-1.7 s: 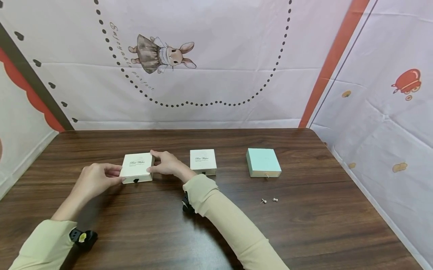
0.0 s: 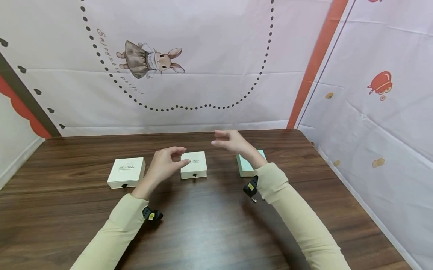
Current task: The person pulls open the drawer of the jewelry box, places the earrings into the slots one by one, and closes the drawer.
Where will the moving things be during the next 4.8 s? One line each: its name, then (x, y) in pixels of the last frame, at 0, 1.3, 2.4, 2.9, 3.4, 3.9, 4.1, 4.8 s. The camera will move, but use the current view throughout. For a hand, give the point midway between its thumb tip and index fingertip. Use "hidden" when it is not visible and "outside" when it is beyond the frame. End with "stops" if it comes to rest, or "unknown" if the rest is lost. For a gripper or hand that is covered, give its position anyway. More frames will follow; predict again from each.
left hand: (184, 156) (234, 152) (243, 156) stops
right hand: (210, 137) (255, 152) (259, 178) (254, 178) (256, 182) (259, 189) (260, 191) (260, 197)

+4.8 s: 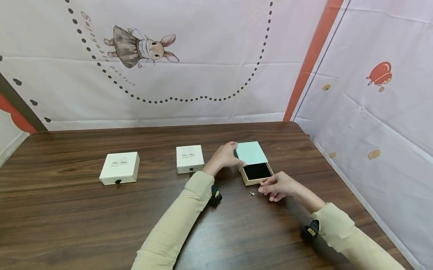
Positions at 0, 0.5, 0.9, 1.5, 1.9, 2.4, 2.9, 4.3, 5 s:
small pearl earring: hidden hidden hidden (266, 177) (266, 174) (266, 168) (266, 166) (259, 169) (259, 169)
right hand: (257, 191) (258, 193) (264, 189) (267, 179) (266, 173) (265, 169) (264, 167) (258, 169) (258, 169)

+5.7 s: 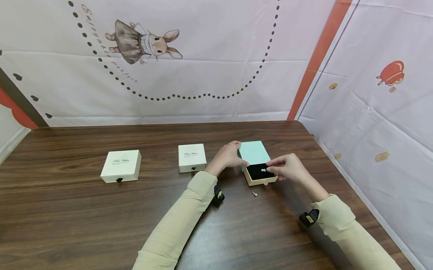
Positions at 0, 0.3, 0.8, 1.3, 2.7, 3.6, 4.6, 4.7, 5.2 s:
small pearl earring: (254, 194) (254, 194) (254, 194) (254, 194) (254, 195) (258, 193) (260, 170) (259, 169) (256, 166)
right hand: (265, 168) (264, 173) (264, 181) (258, 191) (253, 199) (258, 194) (259, 172) (258, 172) (255, 169)

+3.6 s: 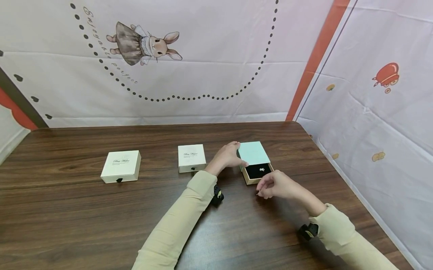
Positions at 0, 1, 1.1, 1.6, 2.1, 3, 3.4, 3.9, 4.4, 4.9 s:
small pearl earring: (257, 193) (259, 170) (258, 169) (255, 166) (253, 169) stops
right hand: (257, 194) (258, 172) (257, 171) (254, 169) (252, 171) (250, 172) (250, 172) (250, 172) (262, 169) (273, 173)

